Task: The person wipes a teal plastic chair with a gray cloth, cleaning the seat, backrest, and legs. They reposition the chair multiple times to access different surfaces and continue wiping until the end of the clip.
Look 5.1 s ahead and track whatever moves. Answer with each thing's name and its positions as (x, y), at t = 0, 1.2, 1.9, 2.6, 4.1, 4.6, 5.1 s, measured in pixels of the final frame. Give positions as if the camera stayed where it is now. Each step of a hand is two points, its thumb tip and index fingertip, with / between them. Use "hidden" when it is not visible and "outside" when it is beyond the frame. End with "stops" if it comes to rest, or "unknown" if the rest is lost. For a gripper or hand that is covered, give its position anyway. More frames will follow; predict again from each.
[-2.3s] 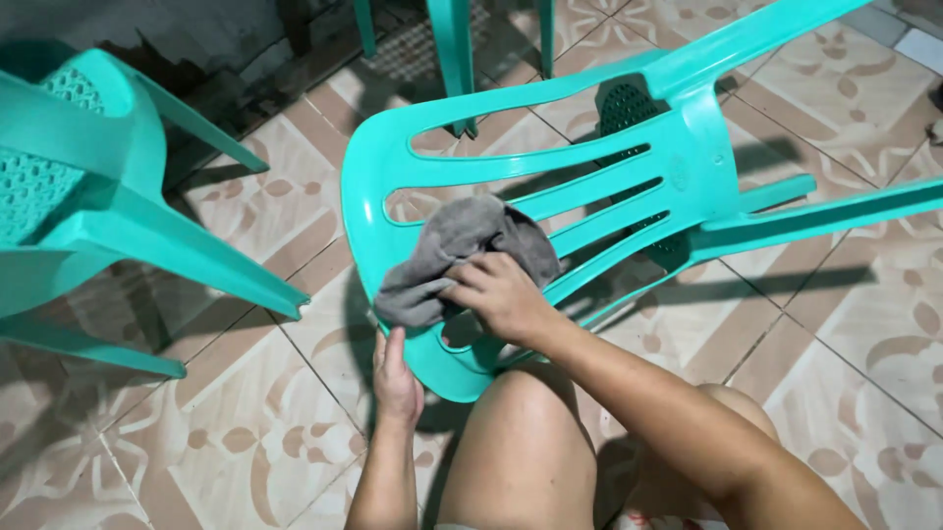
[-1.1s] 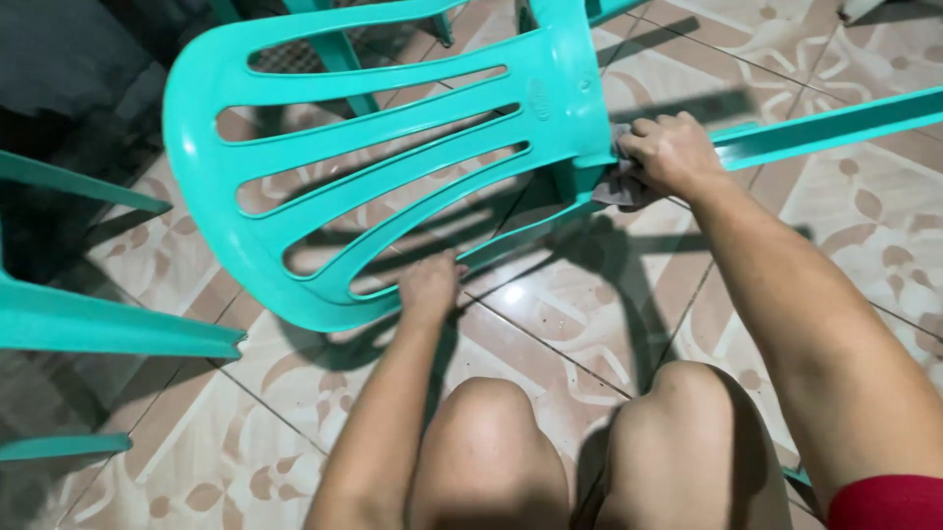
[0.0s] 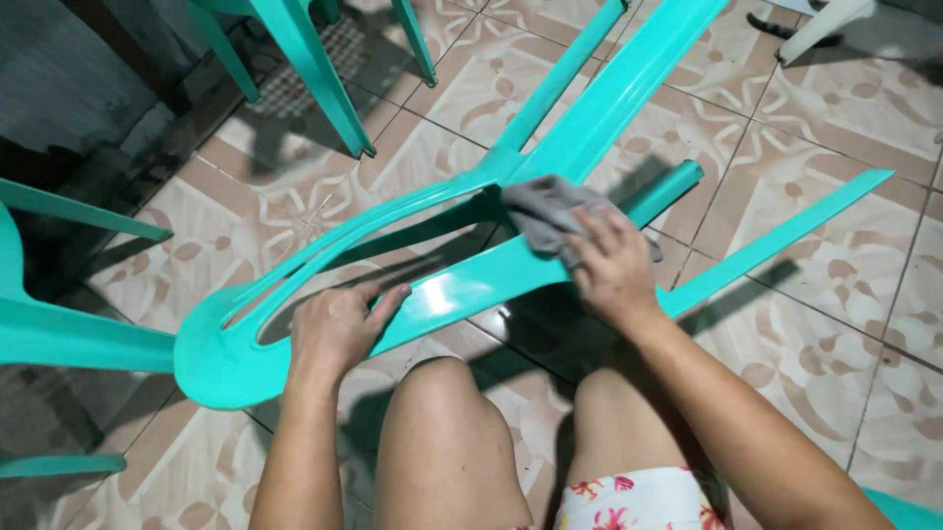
teal plastic chair: (538, 228) (505, 223) (497, 211) (489, 217) (475, 219) (482, 241) (465, 253)
gray cloth: (560, 215) (560, 234) (551, 243) (519, 267) (523, 264) (570, 277) (553, 304)
left hand: (406, 294)/(379, 308) (481, 254)/(481, 181) (478, 254)/(477, 181) (461, 271)/(472, 195) (449, 248)/(443, 183) (479, 270)/(508, 220) (523, 238)/(512, 242)
right hand: (576, 261)/(571, 232) (543, 276)/(546, 225) (557, 282)/(547, 232) (531, 314)/(524, 266) (525, 253)/(541, 250) (663, 224)/(619, 215) (532, 343)/(548, 321)

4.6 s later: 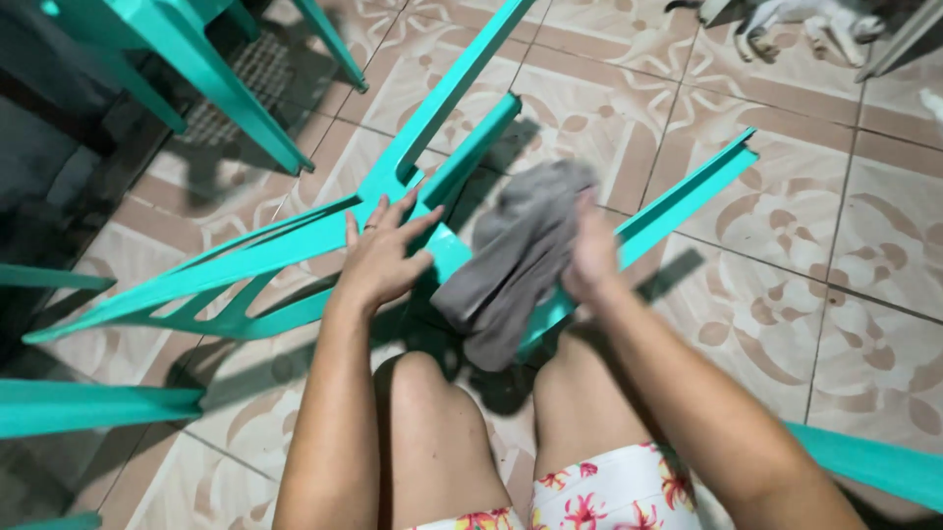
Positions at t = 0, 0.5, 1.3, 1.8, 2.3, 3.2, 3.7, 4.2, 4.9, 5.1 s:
teal plastic chair: (420, 236) (406, 250) (398, 257) (405, 268) (412, 243) (421, 252) (425, 247) (419, 245) (417, 243) (410, 238)
gray cloth: (516, 258) (497, 287) (459, 320) (592, 265) (798, 161) (624, 236) (666, 206) (635, 224) (575, 289) (676, 200)
left hand: (421, 264)/(442, 211) (459, 227)/(451, 232) (425, 242)/(415, 241) (422, 240)/(410, 238) (535, 241)/(527, 220) (580, 244)/(559, 237) (583, 250)/(563, 241) (579, 246)/(555, 240) (571, 224)/(549, 234) (571, 227)/(553, 234)
right hand: (593, 194)/(554, 191) (482, 328)/(495, 304) (455, 331)/(454, 295) (608, 247)/(594, 238) (861, 155)/(842, 127) (610, 252)/(613, 239) (671, 207)/(679, 205) (631, 223)/(643, 215) (552, 282)/(556, 269) (660, 206)/(677, 188)

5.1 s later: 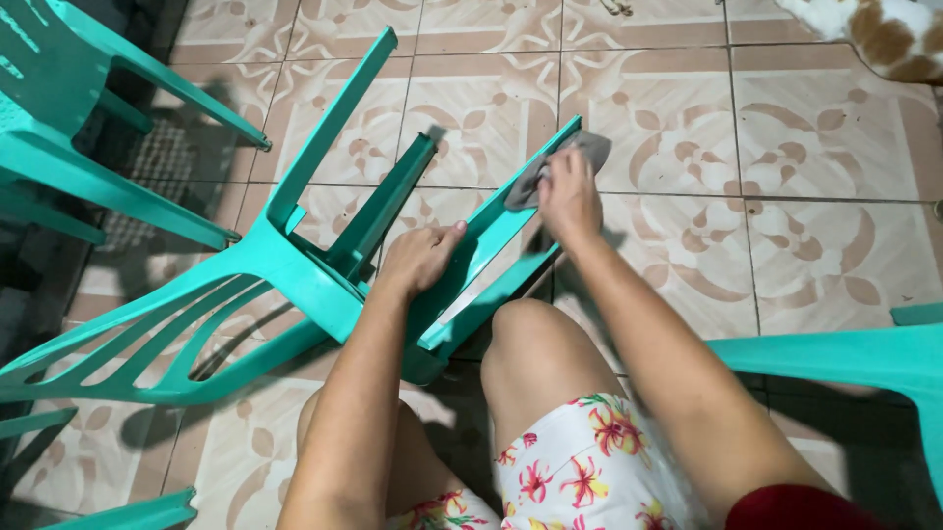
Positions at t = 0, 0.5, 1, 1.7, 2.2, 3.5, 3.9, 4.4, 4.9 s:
teal plastic chair: (312, 286) (314, 286) (313, 288) (313, 290) (302, 291) (321, 269) (315, 270) (308, 250) (304, 274)
gray cloth: (553, 169) (526, 202) (530, 187) (538, 156) (511, 183) (384, 283) (353, 232) (305, 269) (224, 200)
left hand: (461, 227)/(456, 236) (461, 227)/(459, 235) (470, 231)/(459, 233) (470, 231)/(456, 233) (457, 222)/(453, 234) (457, 346)/(381, 340) (447, 345)/(349, 342) (420, 320)/(340, 310) (365, 298)/(267, 270)
right hand: (542, 179)/(550, 159) (527, 196)/(531, 178) (531, 178)/(538, 163) (537, 168)/(548, 152) (527, 168)/(543, 149) (395, 315)/(395, 263) (337, 258)/(353, 204) (318, 308)/(297, 298) (222, 222)/(217, 204)

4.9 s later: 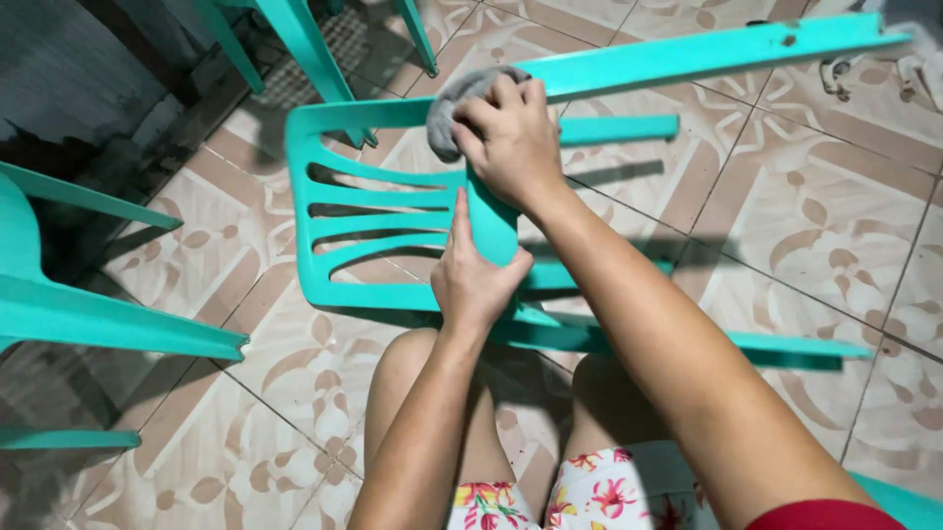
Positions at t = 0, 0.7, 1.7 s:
teal plastic chair: (483, 206) (495, 221) (507, 212)
gray cloth: (464, 109) (488, 144) (680, 330)
left hand: (523, 253)/(454, 187) (532, 283)/(459, 219) (539, 249)/(478, 185)
right hand: (451, 127)/(456, 110) (483, 167)/(495, 140) (710, 336)/(724, 311)

